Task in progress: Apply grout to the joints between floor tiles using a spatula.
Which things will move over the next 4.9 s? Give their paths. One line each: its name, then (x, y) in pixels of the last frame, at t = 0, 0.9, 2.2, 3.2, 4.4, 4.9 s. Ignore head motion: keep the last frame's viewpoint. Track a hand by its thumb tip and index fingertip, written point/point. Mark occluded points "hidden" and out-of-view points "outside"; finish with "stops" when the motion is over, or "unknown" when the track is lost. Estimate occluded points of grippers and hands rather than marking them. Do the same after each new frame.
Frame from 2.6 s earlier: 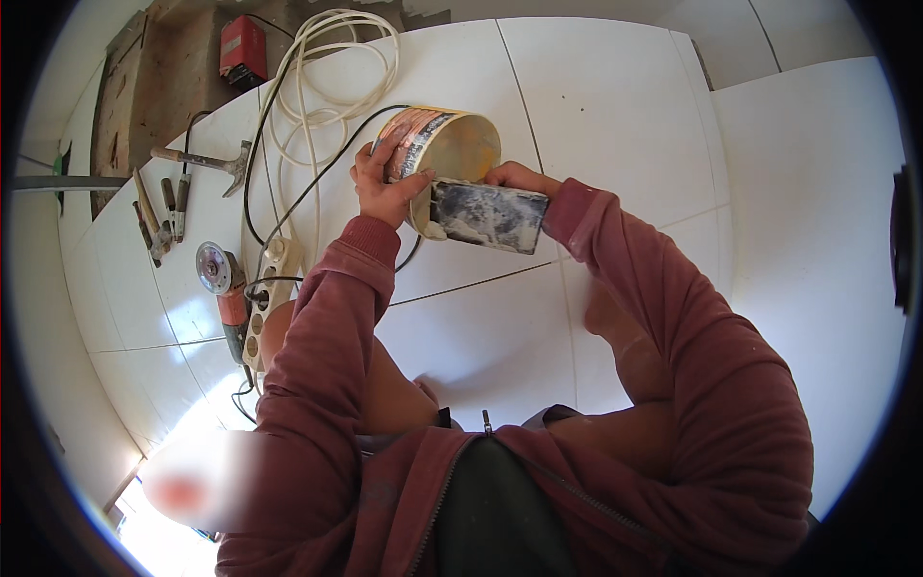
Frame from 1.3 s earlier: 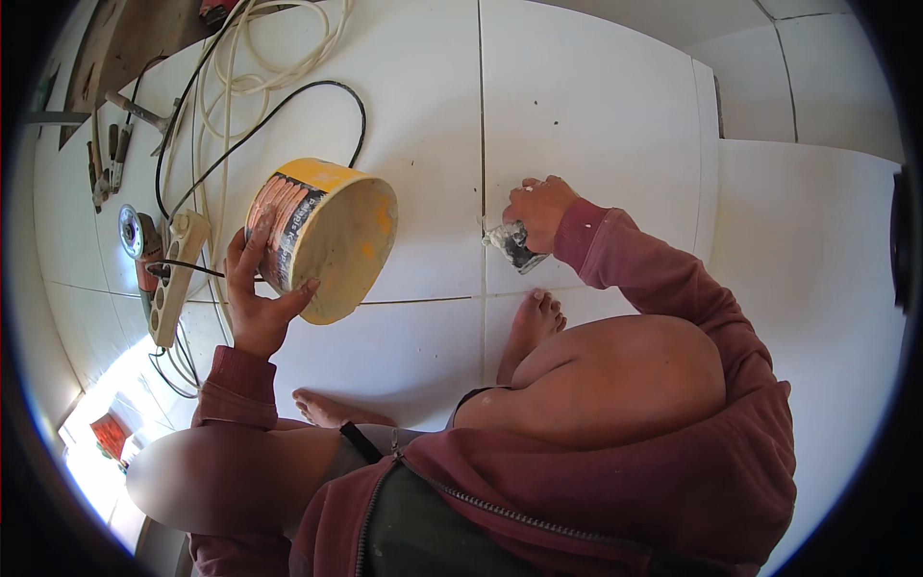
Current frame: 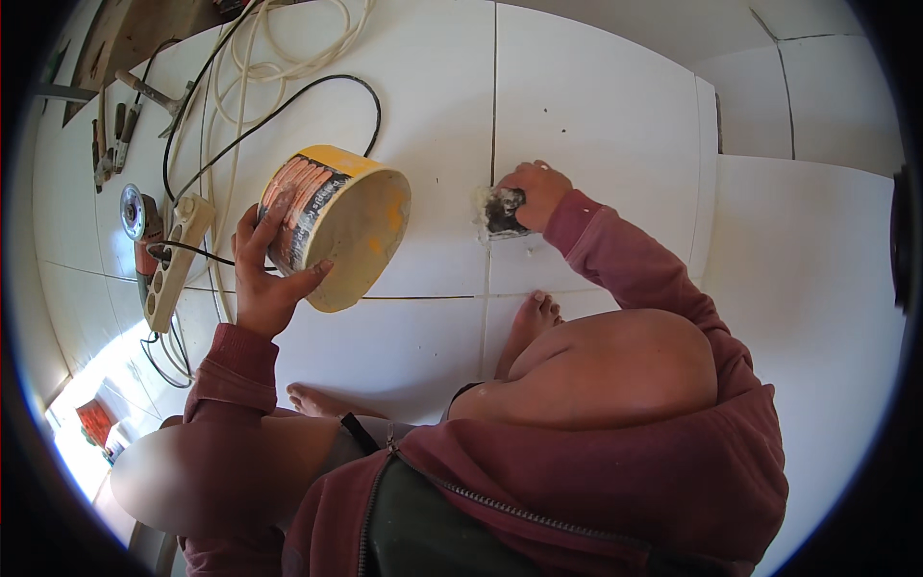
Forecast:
grout-stained rectangular spatula (float): (503, 212) (519, 253) (511, 223) (499, 200) (494, 242) (495, 263)
right hand: (524, 205)/(502, 196) (537, 247)/(518, 236) (528, 214)/(511, 203) (523, 198)/(502, 188) (521, 250)/(498, 238) (511, 257)/(493, 244)

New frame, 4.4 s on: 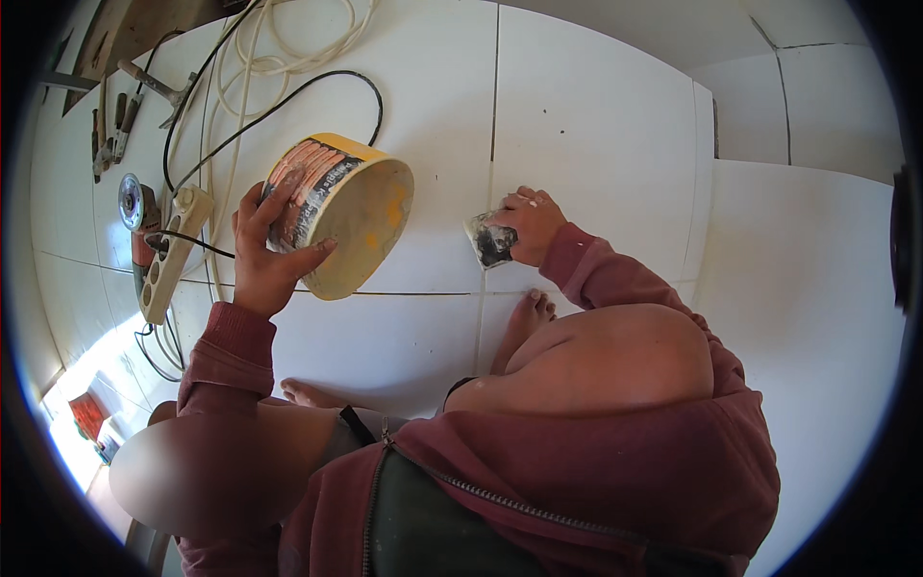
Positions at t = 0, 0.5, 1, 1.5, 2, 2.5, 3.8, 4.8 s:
grout-stained rectangular spatula (float): (492, 239) (493, 261) (404, 231) (424, 229) (539, 201) (520, 161) (502, 127) (530, 176)
left hand: (325, 251)/(296, 180) (323, 247)/(295, 176) (297, 206)/(278, 152) (344, 210)/(306, 168) (332, 209)/(297, 164) (329, 213)/(294, 160) (325, 213)/(294, 159) (325, 222)/(291, 164)
right hand: (519, 248)/(497, 236) (508, 255)/(491, 242) (436, 236)/(395, 235) (434, 219)/(409, 190) (560, 203)/(531, 177) (535, 149)/(511, 151) (535, 129)/(510, 123) (531, 154)/(511, 153)

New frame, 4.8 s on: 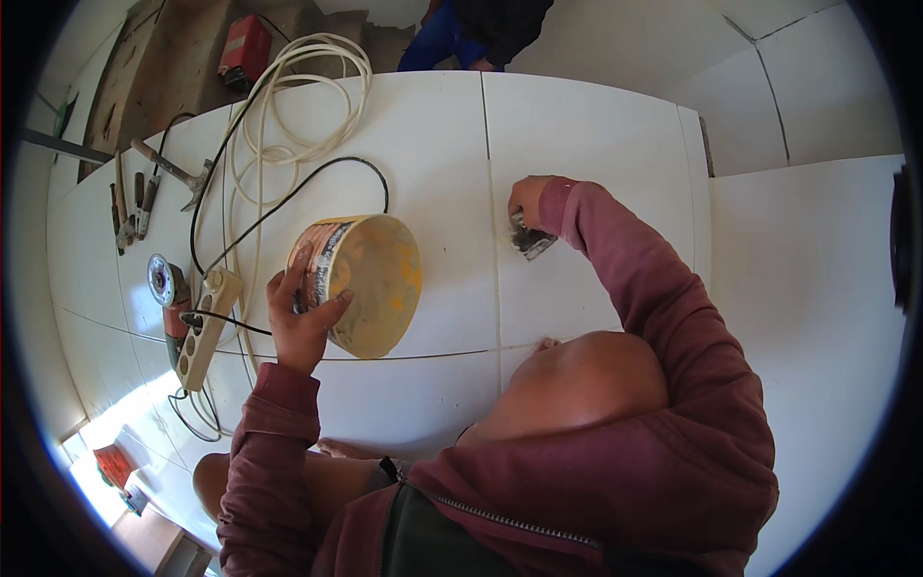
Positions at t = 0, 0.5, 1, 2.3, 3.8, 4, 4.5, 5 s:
grout-stained rectangular spatula (float): (531, 235) (510, 175) (521, 209) (497, 121) (527, 234) (484, 199) (494, 147) (533, 284)
right hand: (529, 214)/(511, 216) (506, 149)/(498, 144) (523, 190)/(504, 192) (516, 123)/(502, 111) (532, 228)/(508, 212) (495, 203)/(494, 186) (513, 137)/(502, 132) (539, 283)/(498, 272)

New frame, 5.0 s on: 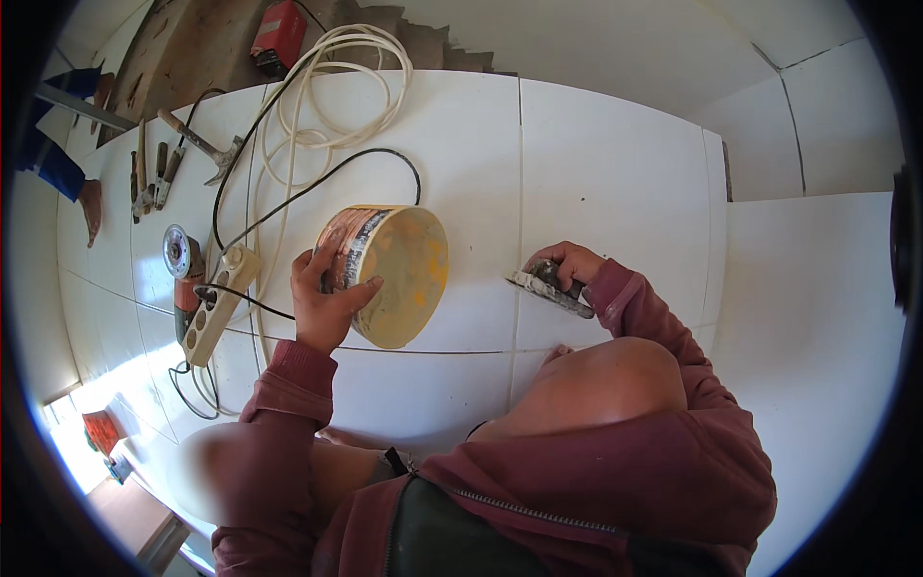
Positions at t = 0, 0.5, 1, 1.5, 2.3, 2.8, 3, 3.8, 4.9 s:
grout-stained rectangular spatula (float): (551, 288) (501, 294) (465, 297) (552, 155) (519, 130) (505, 171) (510, 219) (469, 290) (516, 108)
left hand: (373, 287)/(341, 236) (361, 273)/(338, 229) (391, 274)/(348, 235) (374, 284)/(339, 241) (368, 296)/(332, 247) (345, 286)/(319, 240) (368, 279)/(340, 238) (368, 276)/(334, 238) (380, 298)/(341, 254)
right hand: (557, 289)/(518, 274) (520, 287)/(485, 279) (466, 281)/(458, 279) (564, 148)/(547, 147) (522, 119)/(523, 119) (499, 163)/(494, 161) (513, 213)/(480, 200) (466, 259)/(472, 271) (525, 88)/(533, 96)

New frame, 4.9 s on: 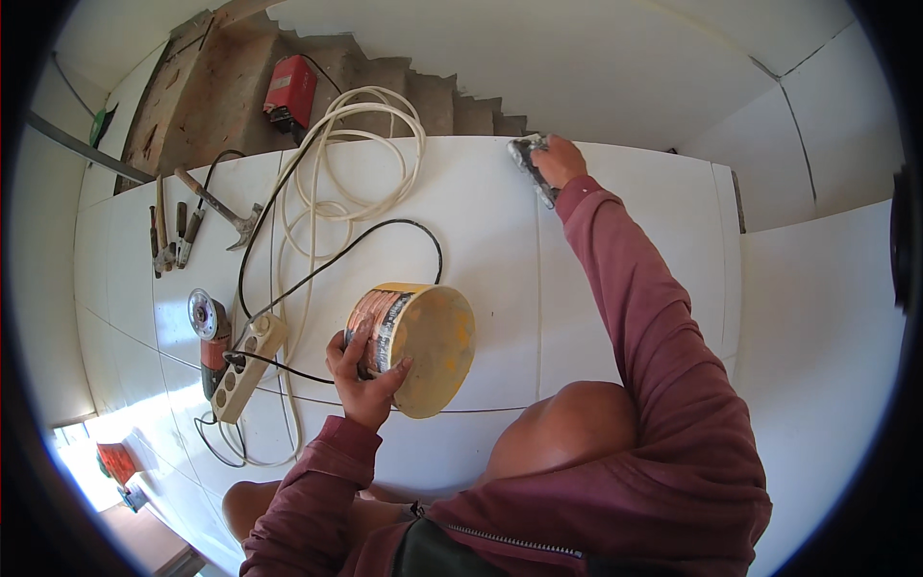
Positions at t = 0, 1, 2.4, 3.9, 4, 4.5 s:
yellow plastic grout tub: (412, 346) (412, 339) (415, 338) (617, 34) (626, 70) (689, 230)
grout-stained rectangular spatula (float): (534, 167) (550, 323) (446, 379) (689, 357) (702, 354) (709, 349)
left hand: (410, 366)/(372, 325) (399, 341)/(367, 307) (402, 352)/(368, 315) outside (639, 16)/(619, 9) (679, 197)/(689, 180)
right hand: (542, 147)/(550, 154) (547, 310)/(533, 307) (438, 359)/(431, 359) (696, 349)/(696, 358) (704, 348)/(704, 360) (706, 347)/(710, 354)

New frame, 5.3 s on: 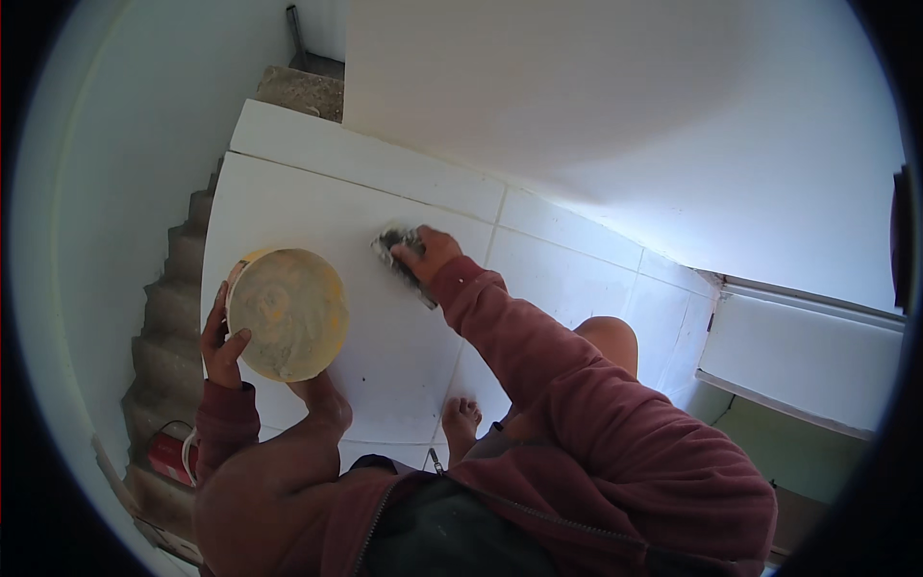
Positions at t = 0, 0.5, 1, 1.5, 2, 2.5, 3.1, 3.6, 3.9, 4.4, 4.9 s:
yellow plastic grout tub: (286, 314) (292, 320) (291, 318) (285, 323) (284, 320) (283, 321) (288, 321) (280, 327) (279, 334) (279, 338) (278, 343)
grout-stained rectangular spatula (float): (405, 258) (431, 231) (408, 225) (393, 225) (431, 226) (401, 199) (365, 219) (384, 211) (331, 228) (363, 220) (266, 240)
left hand: (245, 338)/(228, 283) (255, 350)/(231, 295) (253, 352)/(227, 297) (250, 355)/(224, 304) (246, 357)/(224, 306) (250, 362)/(226, 311) (251, 360)/(227, 309) (244, 371)/(222, 325) (249, 374)/(223, 326) (251, 377)/(221, 328) (253, 385)/(220, 337)
right hand: (403, 250)/(427, 247) (417, 239)/(442, 225) (399, 207)/(427, 213) (383, 218)/(408, 203) (425, 202)/(449, 216) (387, 182)/(412, 189) (345, 218)/(372, 205) (374, 188)/(404, 200) (315, 209)/(344, 201) (355, 202)/(383, 198) (255, 215)/(286, 210)

